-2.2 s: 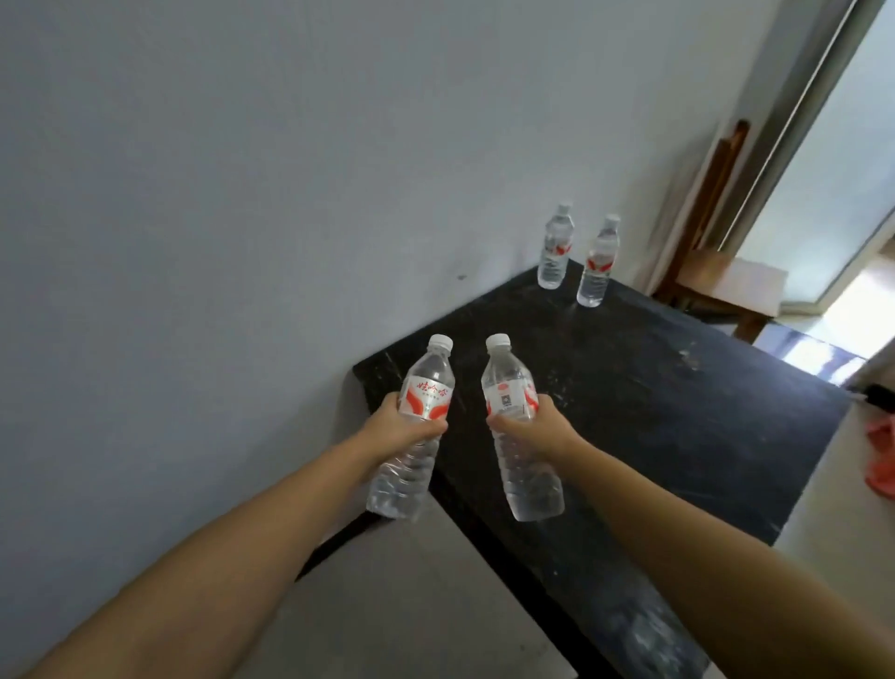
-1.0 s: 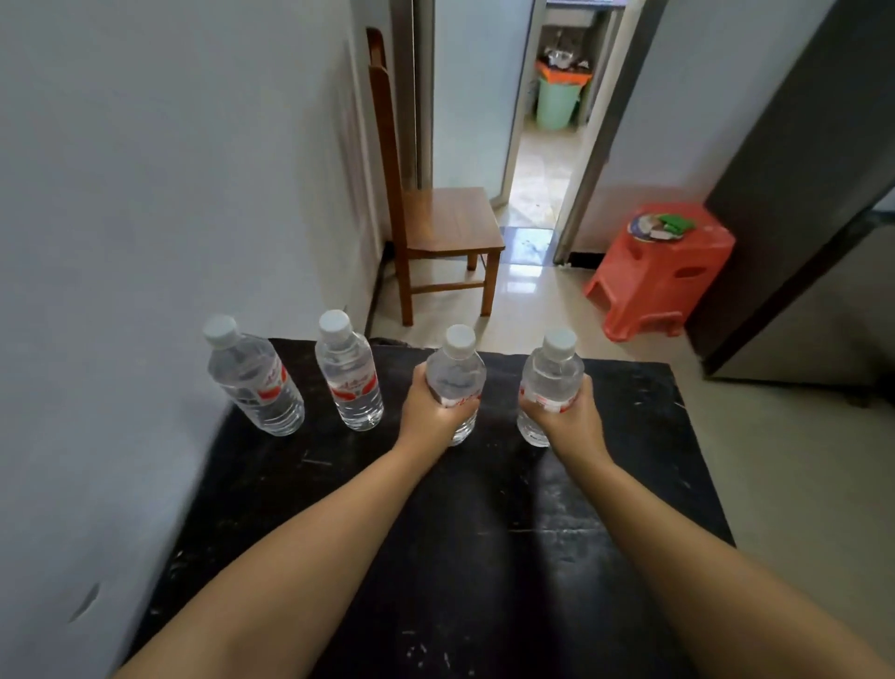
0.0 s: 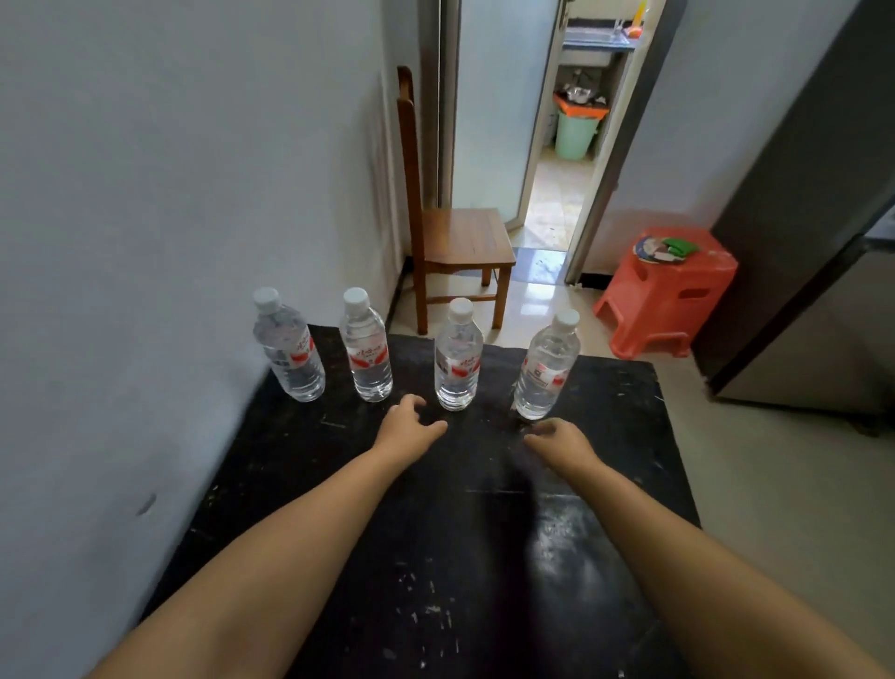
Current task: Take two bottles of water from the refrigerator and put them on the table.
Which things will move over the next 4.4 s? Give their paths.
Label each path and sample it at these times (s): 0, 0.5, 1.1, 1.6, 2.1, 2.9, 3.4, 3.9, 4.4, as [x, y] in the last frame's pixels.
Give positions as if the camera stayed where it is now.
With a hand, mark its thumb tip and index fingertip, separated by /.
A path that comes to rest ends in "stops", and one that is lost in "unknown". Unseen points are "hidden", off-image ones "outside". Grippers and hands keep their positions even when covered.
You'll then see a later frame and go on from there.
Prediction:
left hand: [447, 423]/[422, 404] outside/[275, 674] unknown
right hand: [526, 441]/[532, 439] [460, 634]/[462, 616] outside unknown

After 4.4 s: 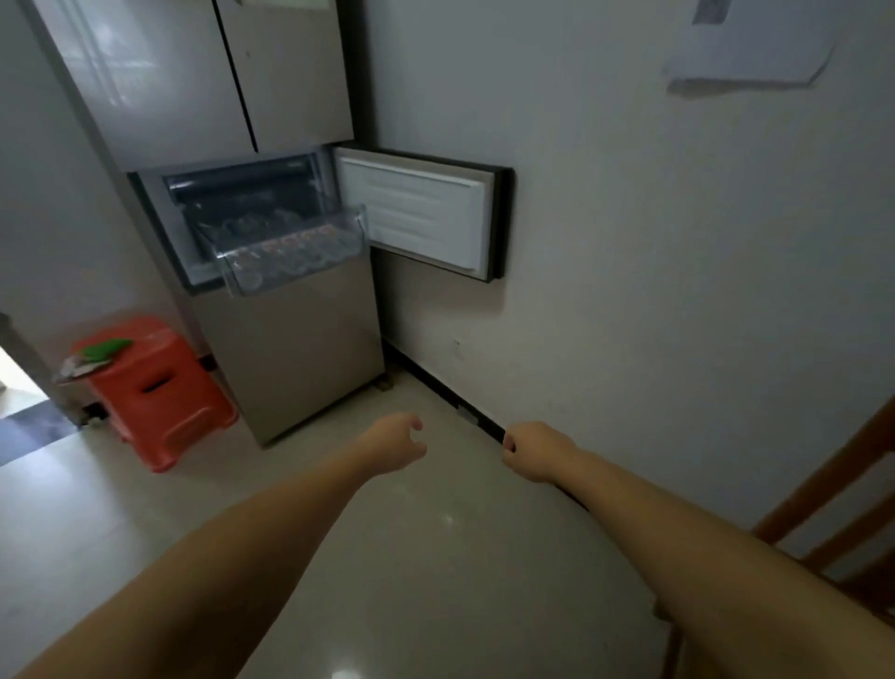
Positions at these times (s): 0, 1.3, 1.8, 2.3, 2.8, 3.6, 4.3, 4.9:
clear water bottle with red and white label: hidden [265, 232] [265, 232] [264, 238] [265, 237] [282, 242] [284, 242] [312, 207]
clear water bottle with red and white label: hidden [291, 223] [291, 223] [289, 225] [297, 229] [305, 229] [306, 230] [338, 202]
left hand: [422, 444]/[415, 426] [307, 210]/[305, 210] [289, 212]/[285, 217] [285, 231]/[266, 217] [281, 228]/[264, 220] [293, 222]/[265, 224] [288, 208]/[287, 223] [314, 176]/[317, 189]
right hand: [510, 451]/[516, 461] [327, 206]/[331, 214] [307, 199]/[307, 207] [280, 215]/[284, 224] [288, 218]/[292, 224] [307, 226]/[307, 230] [293, 214]/[300, 227] [316, 182]/[325, 196]

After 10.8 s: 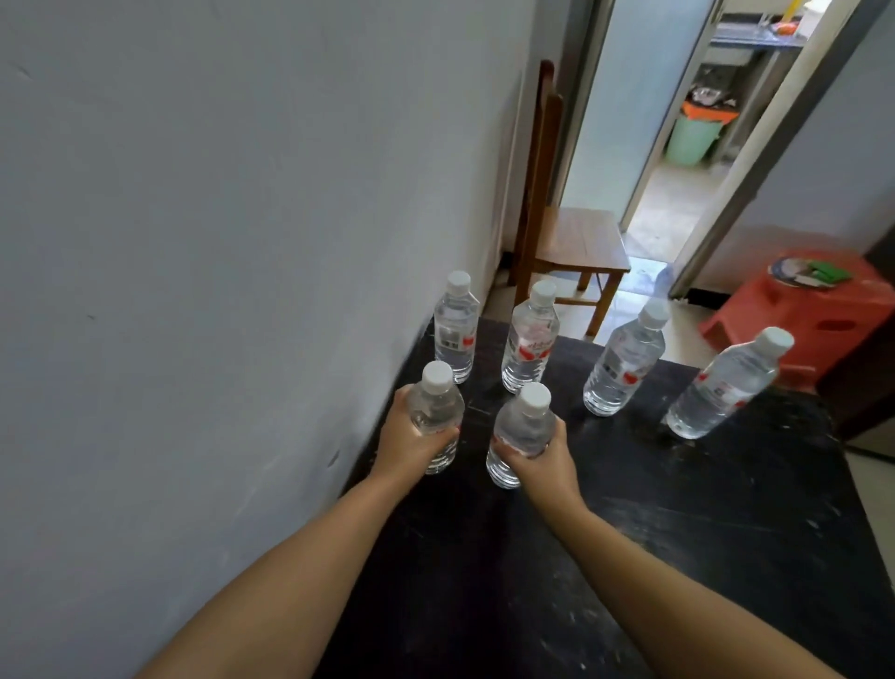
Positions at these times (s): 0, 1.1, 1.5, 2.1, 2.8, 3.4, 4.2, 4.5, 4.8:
left hand: [458, 433]/[440, 395] [396, 467]/[375, 449] [322, 669]/[310, 631] outside unknown
right hand: [492, 445]/[530, 410] [518, 499]/[565, 440] [420, 674]/[434, 582] outside unknown

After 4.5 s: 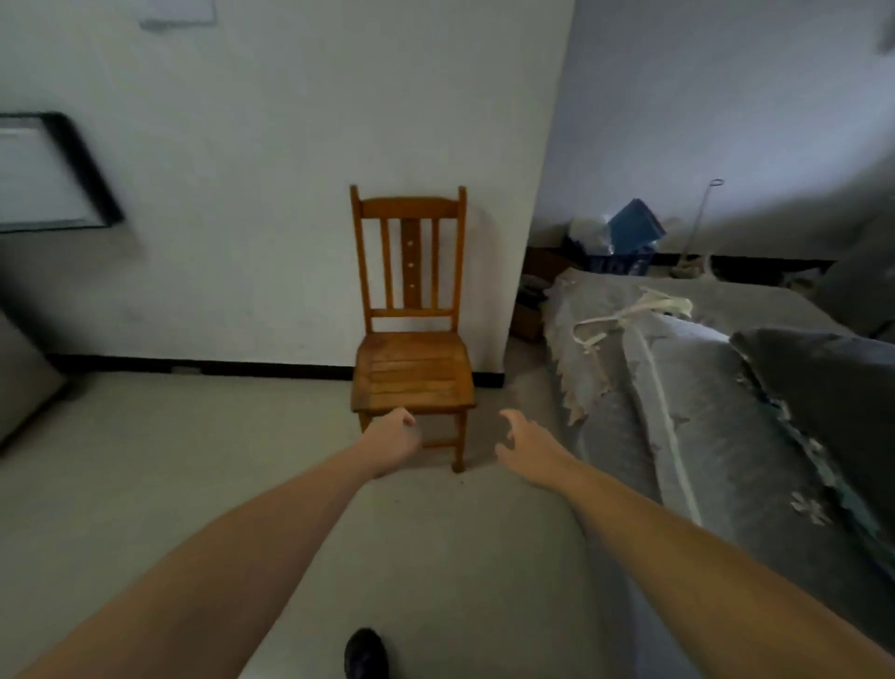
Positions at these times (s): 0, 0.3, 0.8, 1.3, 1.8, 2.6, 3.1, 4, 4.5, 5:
left hand: [423, 432]/[417, 428] [340, 351]/[335, 357] [171, 325]/[170, 328] [76, 275]/[85, 282] outside outside outside outside outside outside
right hand: [494, 443]/[500, 407] [395, 356]/[402, 331] [246, 309]/[249, 292] [158, 262]/[157, 251] [45, 255]/[38, 249] outside outside outside outside outside

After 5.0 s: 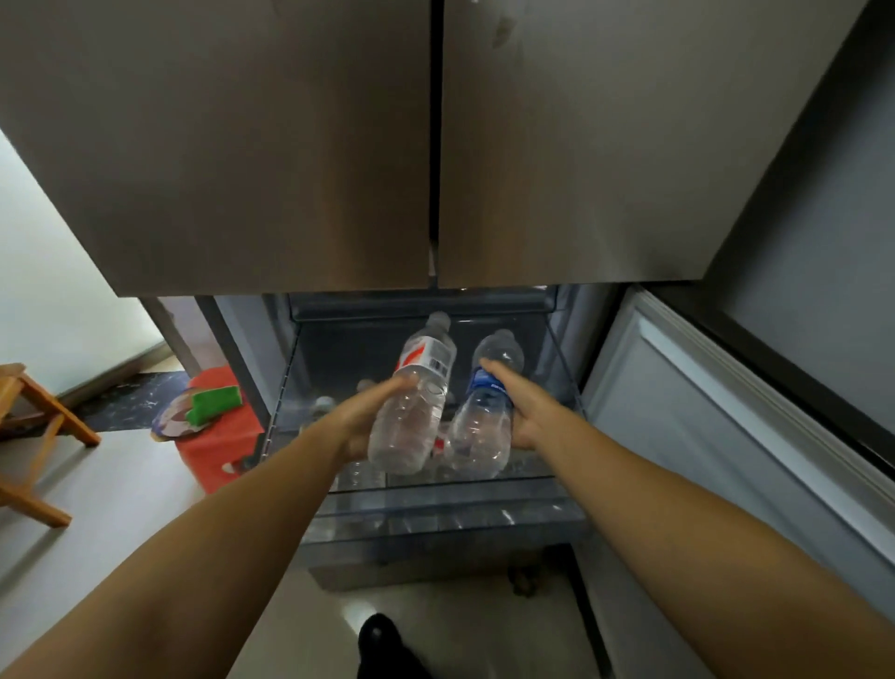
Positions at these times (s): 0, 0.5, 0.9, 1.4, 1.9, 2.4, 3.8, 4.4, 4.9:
clear water bottle with red and white label: [414, 396] [494, 395] [560, 475] outside outside hidden hidden hidden hidden
clear water bottle with blue label: [485, 406] [589, 405] [660, 567] outside hidden hidden hidden hidden hidden
left hand: [423, 385]/[429, 393] [520, 381]/[517, 381] [599, 487]/[594, 457] outside unknown
right hand: [469, 367]/[468, 386] [562, 379]/[573, 378] [621, 521]/[679, 529] outside unknown

